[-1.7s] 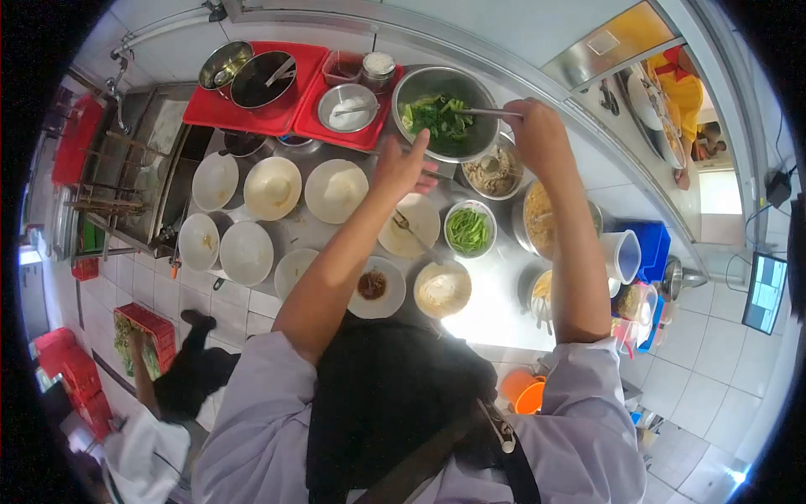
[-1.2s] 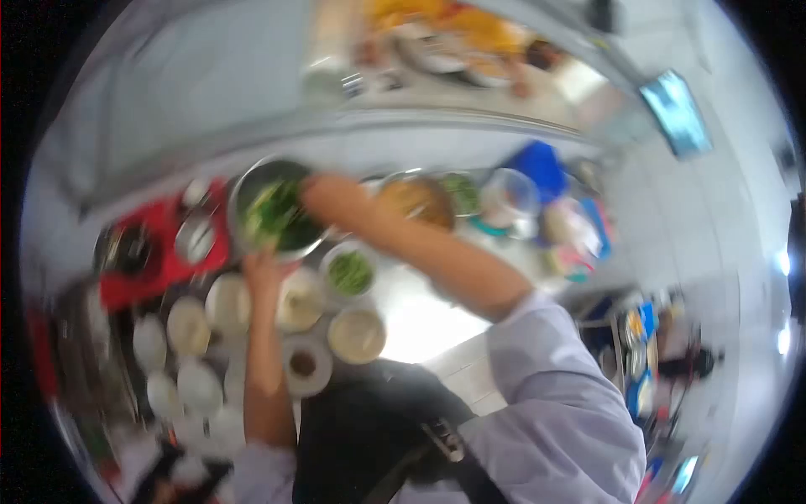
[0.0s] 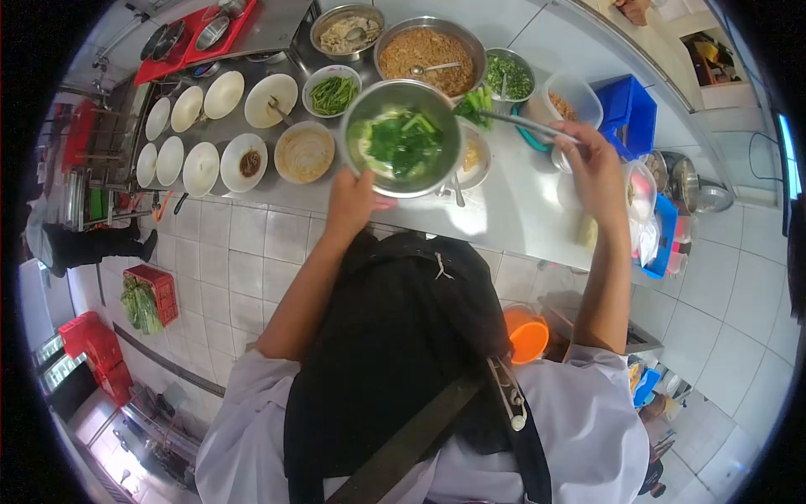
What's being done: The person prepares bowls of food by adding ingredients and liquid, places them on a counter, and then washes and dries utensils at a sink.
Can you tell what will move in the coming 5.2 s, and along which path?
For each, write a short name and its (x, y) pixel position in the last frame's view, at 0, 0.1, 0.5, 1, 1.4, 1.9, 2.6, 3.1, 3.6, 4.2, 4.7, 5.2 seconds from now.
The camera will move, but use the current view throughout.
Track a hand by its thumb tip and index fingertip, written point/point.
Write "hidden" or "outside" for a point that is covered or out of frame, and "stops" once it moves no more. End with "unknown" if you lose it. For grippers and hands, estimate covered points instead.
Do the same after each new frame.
steel bowl of leafy greens: (402, 137) (375, 143) (349, 173) (383, 164) (392, 163) (389, 160) (403, 160) (401, 161) (378, 162) (358, 148) (254, 12) (263, 10)
metal tongs: (523, 123) (524, 119) (476, 134) (434, 167) (447, 157) (443, 162) (435, 157) (445, 150) (493, 130) (461, 111) (374, 54) (309, 25)
left hand: (371, 164)/(375, 162) (348, 172)/(355, 171) (324, 207)/(333, 204) (351, 195)/(357, 189) (361, 194)/(364, 185) (359, 187)/(366, 183) (373, 190)/(374, 180) (372, 189)/(376, 181) (355, 186)/(363, 187) (325, 180)/(335, 179) (237, 30)/(251, 29) (365, 103)/(362, 88)
right hand: (558, 137)/(556, 125) (558, 131)/(556, 120) (498, 144)/(495, 131) (471, 171)/(462, 149) (476, 157)/(471, 142) (462, 166)/(458, 151) (451, 160)/(448, 147) (468, 157)/(466, 147) (517, 134)/(515, 126) (487, 128)/(490, 109) (438, 66)/(441, 68) (419, 56)/(414, 42)

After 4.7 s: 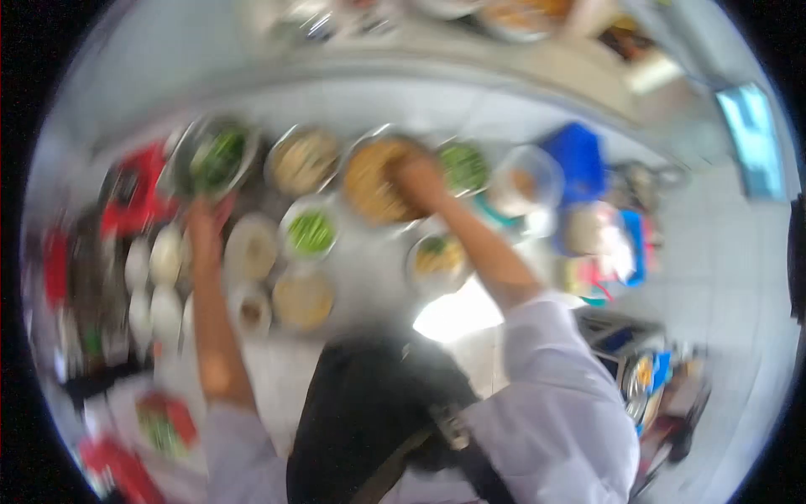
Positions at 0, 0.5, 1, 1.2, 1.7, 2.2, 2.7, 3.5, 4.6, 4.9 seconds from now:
metal tongs: (352, 202) (273, 168) (219, 147) stops
white bowl of noodles: (437, 261) (437, 261) (437, 261) (437, 261) (437, 261) (437, 261) (437, 261) (437, 261) (438, 259) (455, 252)
metal serving spoon: (398, 196) (396, 198) (394, 199) (409, 194) (454, 229) (447, 254) (441, 255) (400, 188) stops
small metal spoon: (465, 176) (465, 176) (465, 176) (465, 176) (465, 176) (465, 176) (465, 176) hidden (464, 206) (468, 175)
left hand: (203, 190)/(216, 183) (348, 236)/(338, 218) (395, 235)/(374, 211) (397, 234)/(370, 212) (375, 270)/(368, 252) (409, 304)/(401, 290) (402, 284)/(394, 271) (451, 236)/(453, 221) (416, 273)/(405, 251) (434, 265)/(424, 242)
right hand: (403, 177)/(405, 177) (386, 177)/(377, 161) (399, 198)/(394, 197) (406, 188)/(405, 188) (463, 234)/(458, 233) (468, 271)/(459, 259) (464, 271)/(452, 255) (473, 164)/(472, 165) (475, 233)/(474, 216) (525, 169)/(527, 167)

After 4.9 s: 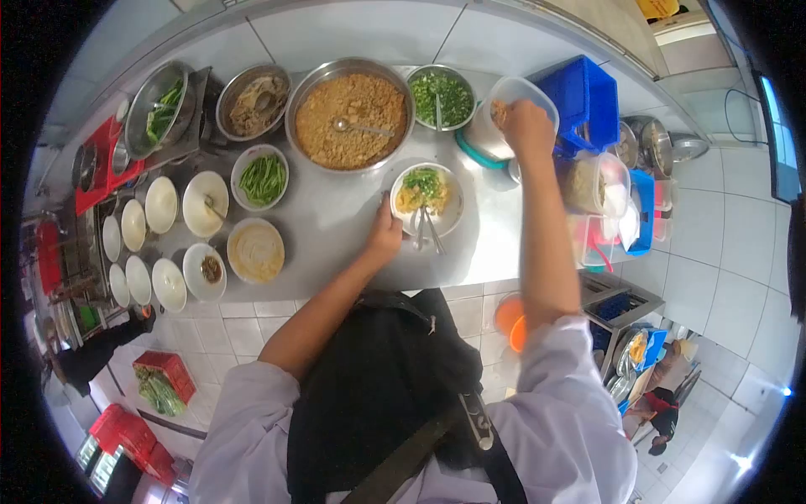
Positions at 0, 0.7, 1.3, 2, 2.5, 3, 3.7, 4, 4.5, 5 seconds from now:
white bowl of noodles: (426, 199) (460, 181) (447, 204) (600, 107) (630, 2) outside (612, 1) stops
metal spoon for fried shallots: hidden (511, 135) (469, 188) (501, 129) stops
clear plastic measuring cup: hidden hidden hidden (694, 251) (672, 233) (694, 216) (652, 191) (687, 193) (710, 160) (658, 61)
left hand: (397, 214)/(388, 187) (436, 192)/(422, 168) (422, 217)/(411, 192) (573, 86)/(562, 82) outside outside outside (676, 98)/(661, 80) (562, 261)/(545, 276) (419, 263)/(404, 275)
right hand: (509, 103)/(512, 102) (506, 126)/(504, 129) (480, 206)/(476, 186) (626, 238)/(627, 236) (662, 239)/(656, 240) (691, 222)/(686, 222) (650, 194)/(648, 194) (688, 199)/(683, 199) (728, 175)/(721, 173) (684, 56)/(674, 64)

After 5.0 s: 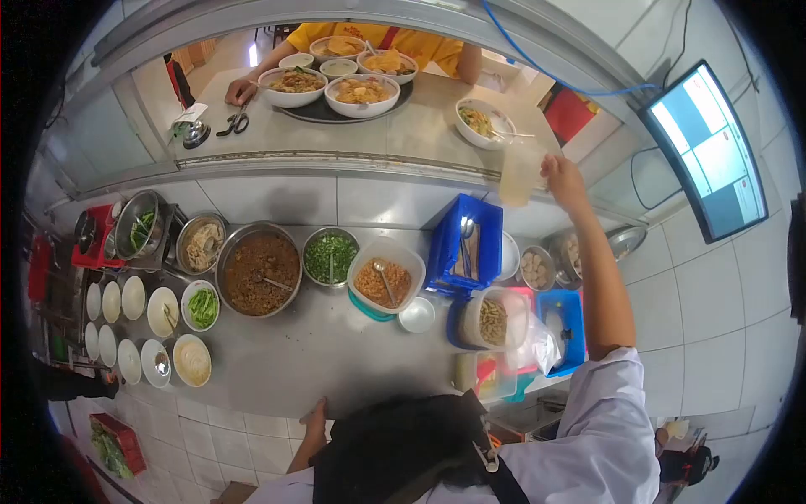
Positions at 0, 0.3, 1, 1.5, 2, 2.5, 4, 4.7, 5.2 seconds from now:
clear plastic measuring cup: (521, 171) (520, 166) (522, 159) (529, 158) (536, 153) (534, 147) (636, 360) (619, 348) (600, 335)
left hand: (324, 397)/(317, 406) (318, 394)/(308, 400) (325, 397)/(311, 410) (326, 398)/(308, 411) (325, 397)/(308, 410) (329, 395)/(316, 402) (723, 208)/(749, 191) (577, 385)/(577, 382) (434, 435)/(427, 439)
right hand: (548, 151)/(542, 166) (538, 135)/(540, 151) (529, 120)/(537, 137) (531, 114)/(542, 132) (532, 112)/(544, 125) (548, 130)/(547, 128) (645, 367)/(637, 375) (621, 361)/(614, 361) (602, 339)/(596, 338)

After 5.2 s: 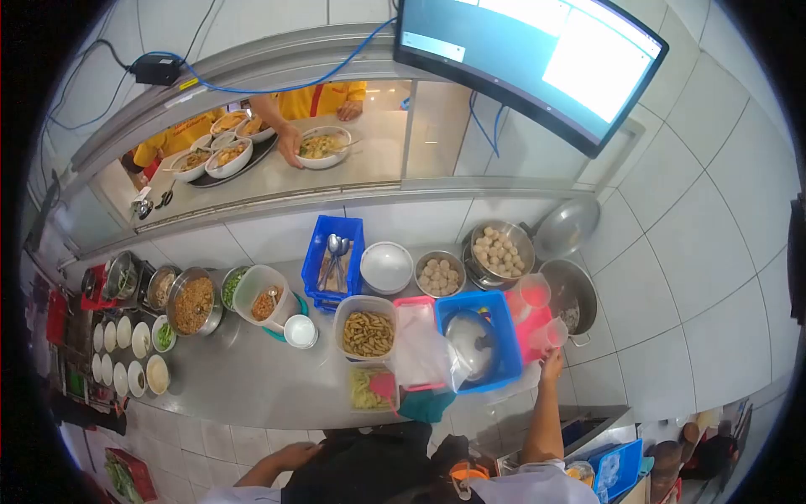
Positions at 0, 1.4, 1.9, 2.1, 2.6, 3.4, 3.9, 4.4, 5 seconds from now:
white bowl with red print: hidden hidden hidden hidden hidden hidden hidden (244, 360) (252, 399)
left hand: (320, 446)/(318, 451) outside (273, 493)/(277, 495) (275, 496)/(278, 497) outside (257, 445)/(256, 441) (242, 402)/(237, 397) (242, 402)/(238, 398) (248, 399)/(241, 395)
right hand: (554, 341)/(548, 342) outside outside outside outside (295, 447)/(293, 443) (229, 391)/(226, 385) (249, 367)/(248, 355) (300, 403)/(296, 400)

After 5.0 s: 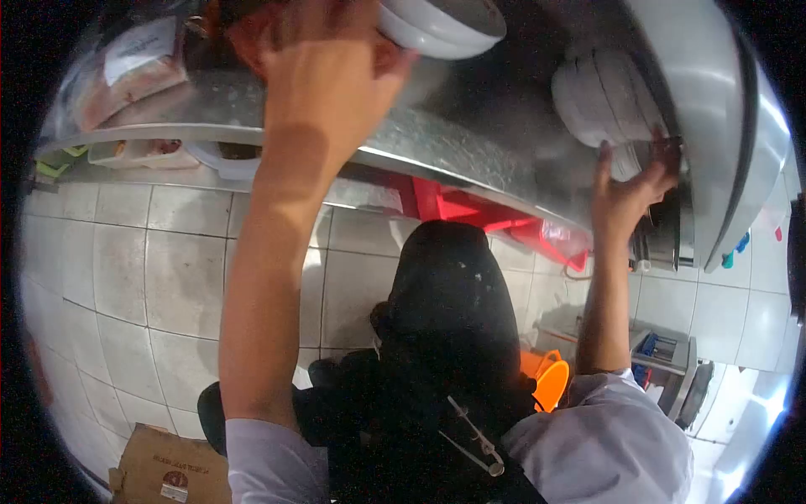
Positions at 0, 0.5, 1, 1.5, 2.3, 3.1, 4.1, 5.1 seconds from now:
stack of large white bowls: (607, 98) (607, 98) (607, 98) (607, 98) (607, 98) (607, 98) (570, 121) (556, 117)
stack of small white bowls: (626, 160) (621, 160) (626, 165) (643, 178) (680, 211) (680, 211) (680, 211) hidden
left hand: (400, 24)/outside outside (486, 39)/(515, 16) (481, 59)/(470, 50) (485, 57)/(488, 45) unknown
right hand: (608, 141)/(655, 128) (621, 159)/(634, 147) (630, 168)/(635, 158) (642, 185)/(657, 161) (662, 199)/(674, 185) (609, 203)/(659, 183) (621, 118)/(623, 111) (626, 91)/(613, 84)

